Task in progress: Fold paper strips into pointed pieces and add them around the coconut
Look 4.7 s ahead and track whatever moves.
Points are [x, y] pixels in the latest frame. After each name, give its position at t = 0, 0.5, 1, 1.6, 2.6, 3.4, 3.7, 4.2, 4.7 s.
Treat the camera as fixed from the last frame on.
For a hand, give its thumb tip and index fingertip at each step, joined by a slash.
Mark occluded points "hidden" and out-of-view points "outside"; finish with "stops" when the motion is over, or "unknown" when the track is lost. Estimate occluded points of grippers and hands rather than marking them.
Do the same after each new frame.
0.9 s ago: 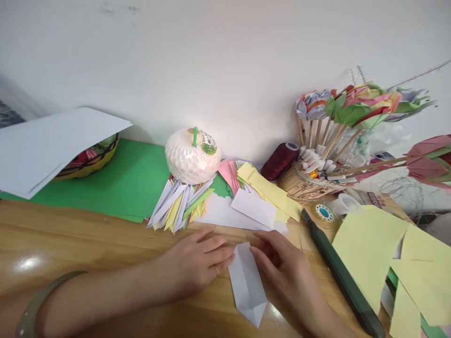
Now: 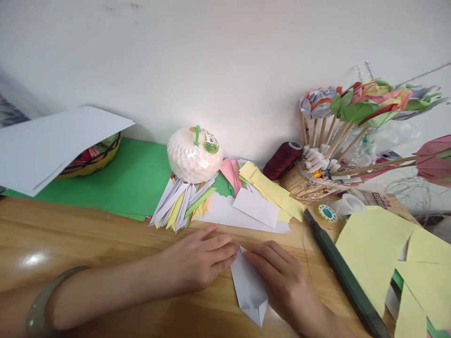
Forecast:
white folded paper piece: [249, 285] [249, 287] [249, 286] [250, 265] [242, 252] [240, 248] [240, 248] [239, 244] [239, 244]
left hand: [227, 264]/[238, 256] [227, 264]/[240, 255] [228, 263]/[239, 254] [226, 262]/[227, 257] [222, 266]/[222, 268] [220, 249]/[217, 262] [224, 252]/[222, 260] [222, 245]/[223, 255] [218, 247]/[219, 252]
right hand: [258, 263]/[242, 257] [256, 266]/[238, 257] [272, 270]/[255, 270] [276, 270]/[266, 269] [262, 264]/[260, 260] [259, 260]/[254, 262] [259, 258]/[255, 264] [258, 250]/[257, 262] [257, 249]/[257, 260]

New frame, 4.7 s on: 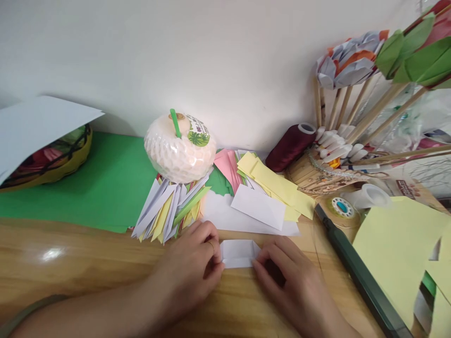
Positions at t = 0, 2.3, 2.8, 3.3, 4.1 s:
white folded paper piece: [239, 253] [220, 316] [235, 284] [238, 278] [230, 267]
right hand: [260, 258]/[260, 271] outside/[241, 310] outside/[252, 300] [263, 276]/[248, 259] [259, 281]/[243, 261]

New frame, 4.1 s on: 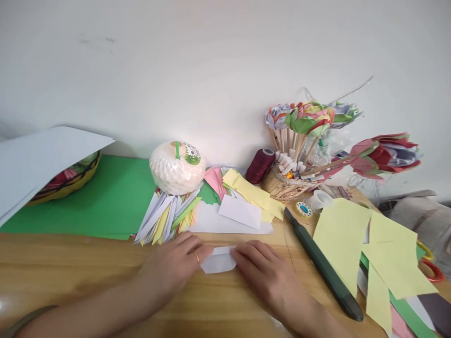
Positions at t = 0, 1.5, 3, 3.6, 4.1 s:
left hand: [201, 251]/[207, 255] [204, 252]/[204, 262] [203, 275]/[214, 256] [207, 262]/[206, 264] [211, 252]/[207, 262]
right hand: [241, 266]/[229, 255] [237, 253]/[235, 260] [228, 281]/[223, 256] [233, 264]/[229, 262] [234, 255]/[233, 267]

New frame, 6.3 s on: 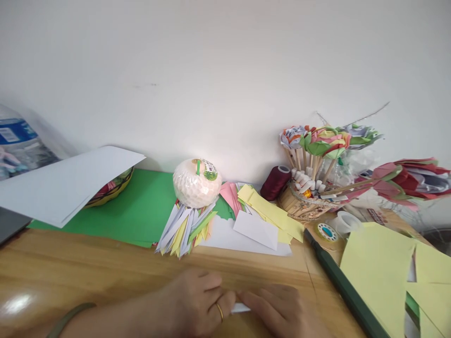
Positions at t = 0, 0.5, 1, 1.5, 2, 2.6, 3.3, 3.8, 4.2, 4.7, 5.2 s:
white folded paper piece: [240, 307] [261, 309] [224, 320] hidden hidden hidden hidden hidden hidden hidden hidden
white rectangular paper slip: [256, 230] [256, 230] [256, 230] [256, 230] [241, 249] [242, 271] [243, 277] stops
left hand: [227, 297]/[230, 301] [202, 309]/[224, 300] [180, 303]/[197, 294] [181, 277]/[191, 266] [232, 298]/[244, 281] [226, 283]/[231, 283] [223, 274]/[223, 285] [218, 271]/[225, 270] [218, 270]/[221, 279] [222, 275]/[222, 289] [231, 278]/[222, 284]
right hand: outside/[239, 301] [306, 312]/[285, 294] outside/[256, 324] [267, 265]/[258, 253] [253, 271]/[243, 259] [256, 286]/[248, 289] [262, 277]/[266, 288] [263, 275]/[265, 277] [262, 272]/[265, 275] [261, 269]/[268, 282] [263, 283]/[256, 277]

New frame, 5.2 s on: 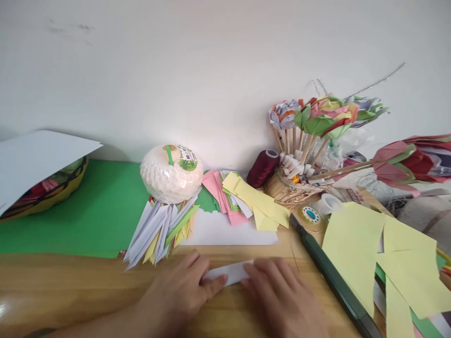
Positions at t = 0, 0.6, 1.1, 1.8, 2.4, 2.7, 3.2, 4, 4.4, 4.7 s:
white rectangular paper slip: [230, 273] [229, 275] [227, 275] [228, 275] [228, 271] [222, 273] [230, 261] [222, 259] [219, 255] [220, 264]
left hand: [217, 275]/[208, 280] [191, 298]/[215, 276] unknown

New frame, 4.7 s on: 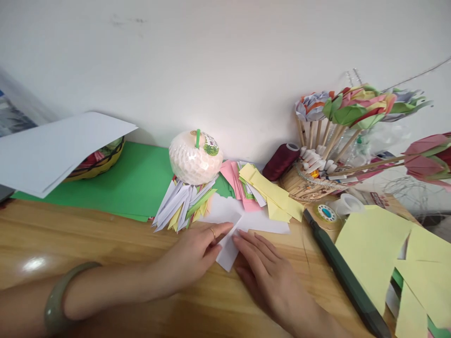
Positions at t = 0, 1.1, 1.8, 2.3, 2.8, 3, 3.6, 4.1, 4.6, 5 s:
white rectangular paper slip: [234, 241] [246, 242] [244, 242] [244, 241] [244, 241] [244, 242] [244, 266] [254, 285] [252, 288] [251, 290]
left hand: [218, 243]/[235, 226] [222, 265]/[224, 269] [224, 278]/[234, 266] [225, 277]/[233, 267] [222, 277]/[230, 271] [223, 277]/[230, 269] [225, 269]/[229, 261] [224, 270]/[236, 260] [223, 265]/[236, 259] [224, 263]/[236, 257]
right hand: [243, 264]/[232, 241] [244, 264]/[238, 267] [244, 257]/[247, 268] [243, 256]/[246, 268] [247, 254]/[246, 263] [247, 254]/[245, 263] [236, 297]/[228, 278] [250, 251]/[246, 250] [249, 251]/[244, 251] [251, 256]/[242, 259]

